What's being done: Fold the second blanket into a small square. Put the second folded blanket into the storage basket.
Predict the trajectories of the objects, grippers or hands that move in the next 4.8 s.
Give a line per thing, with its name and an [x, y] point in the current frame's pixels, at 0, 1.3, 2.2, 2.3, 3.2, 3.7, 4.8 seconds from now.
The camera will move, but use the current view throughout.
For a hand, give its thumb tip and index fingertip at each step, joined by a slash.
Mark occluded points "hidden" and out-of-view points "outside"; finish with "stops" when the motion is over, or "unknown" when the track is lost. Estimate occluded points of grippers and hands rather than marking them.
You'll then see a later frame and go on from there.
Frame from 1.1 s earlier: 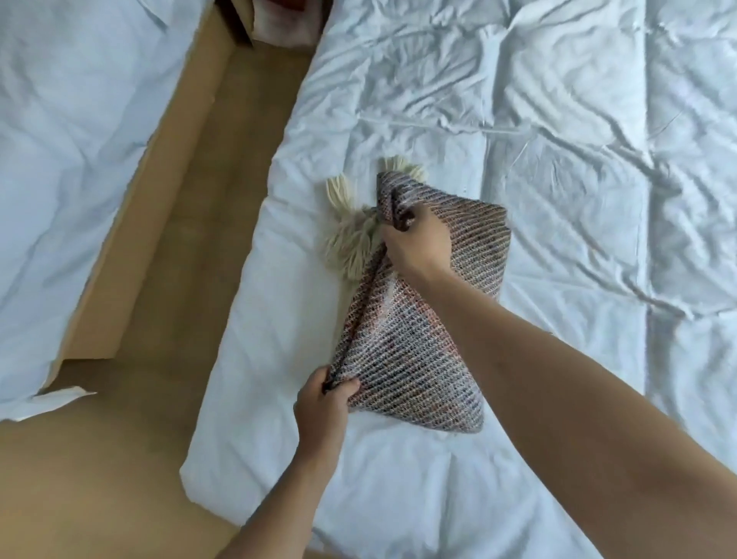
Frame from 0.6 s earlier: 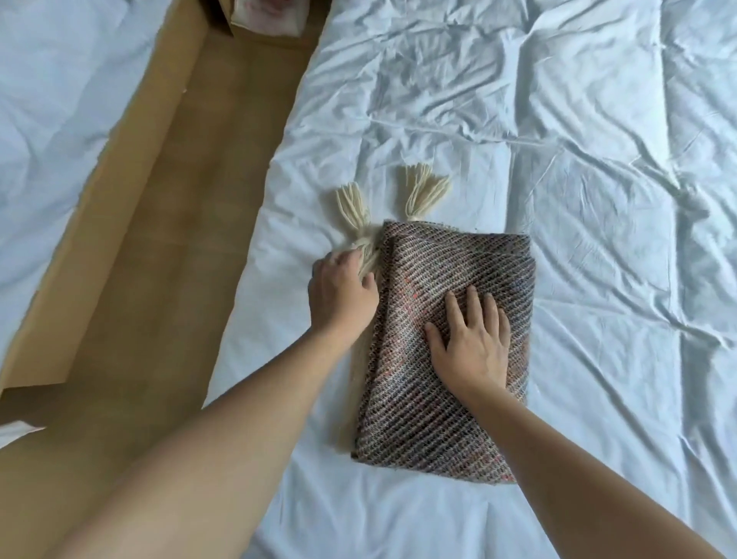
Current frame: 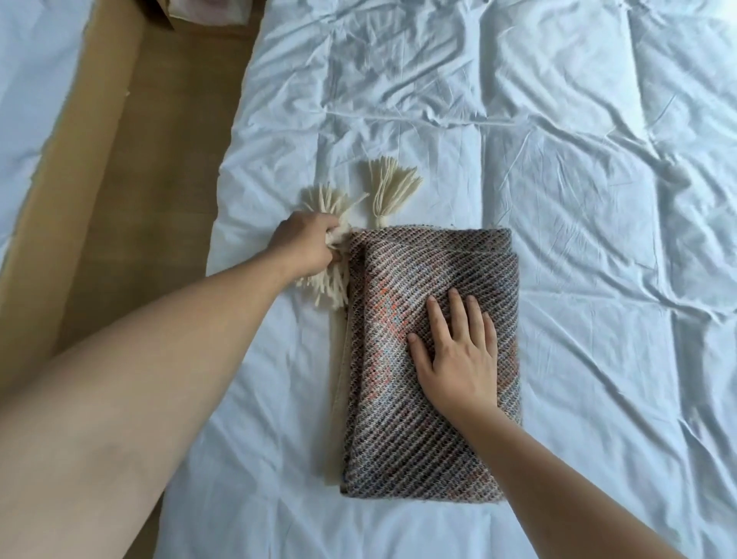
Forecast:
woven multicolored blanket with cream tassels: [430, 360] [488, 401] [517, 424] [525, 430] [538, 452] outside hidden
left hand: [332, 254]/[338, 230] [405, 428]/[417, 412] [501, 416]/[477, 365] [509, 423]/[481, 365] [478, 422]/[444, 410] outside/[643, 375] unknown
right hand: [413, 330]/[436, 293] [534, 314]/[543, 281] [546, 410]/[568, 367] [555, 416]/[575, 369] [636, 427]/[621, 430] outside unknown

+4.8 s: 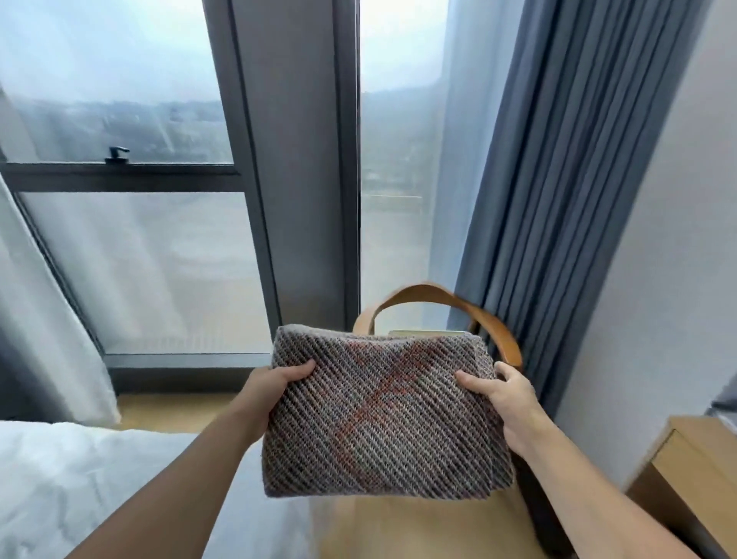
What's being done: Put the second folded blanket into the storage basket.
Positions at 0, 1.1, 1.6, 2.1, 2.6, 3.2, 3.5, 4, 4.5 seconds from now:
woven multicolored blanket with cream tassels: [386, 415] [435, 341] [433, 343] [432, 347] [432, 354] [430, 361] [429, 351] [430, 366] [430, 362]
left hand: [318, 369]/[313, 373] [404, 326]/[402, 331] [411, 332]/[405, 336] [405, 336]/[397, 340] [406, 346]/[392, 344] [419, 359]/[403, 347] [416, 352]/[404, 340] [417, 361]/[405, 349] [426, 365]/[418, 354]
right hand: [454, 371]/[481, 350] [466, 328]/[473, 328] [458, 332]/[465, 335] [455, 337]/[463, 338] [455, 345]/[465, 343] [447, 364]/[459, 356] [441, 347]/[450, 340] [442, 362]/[451, 353] [429, 361]/[435, 351]

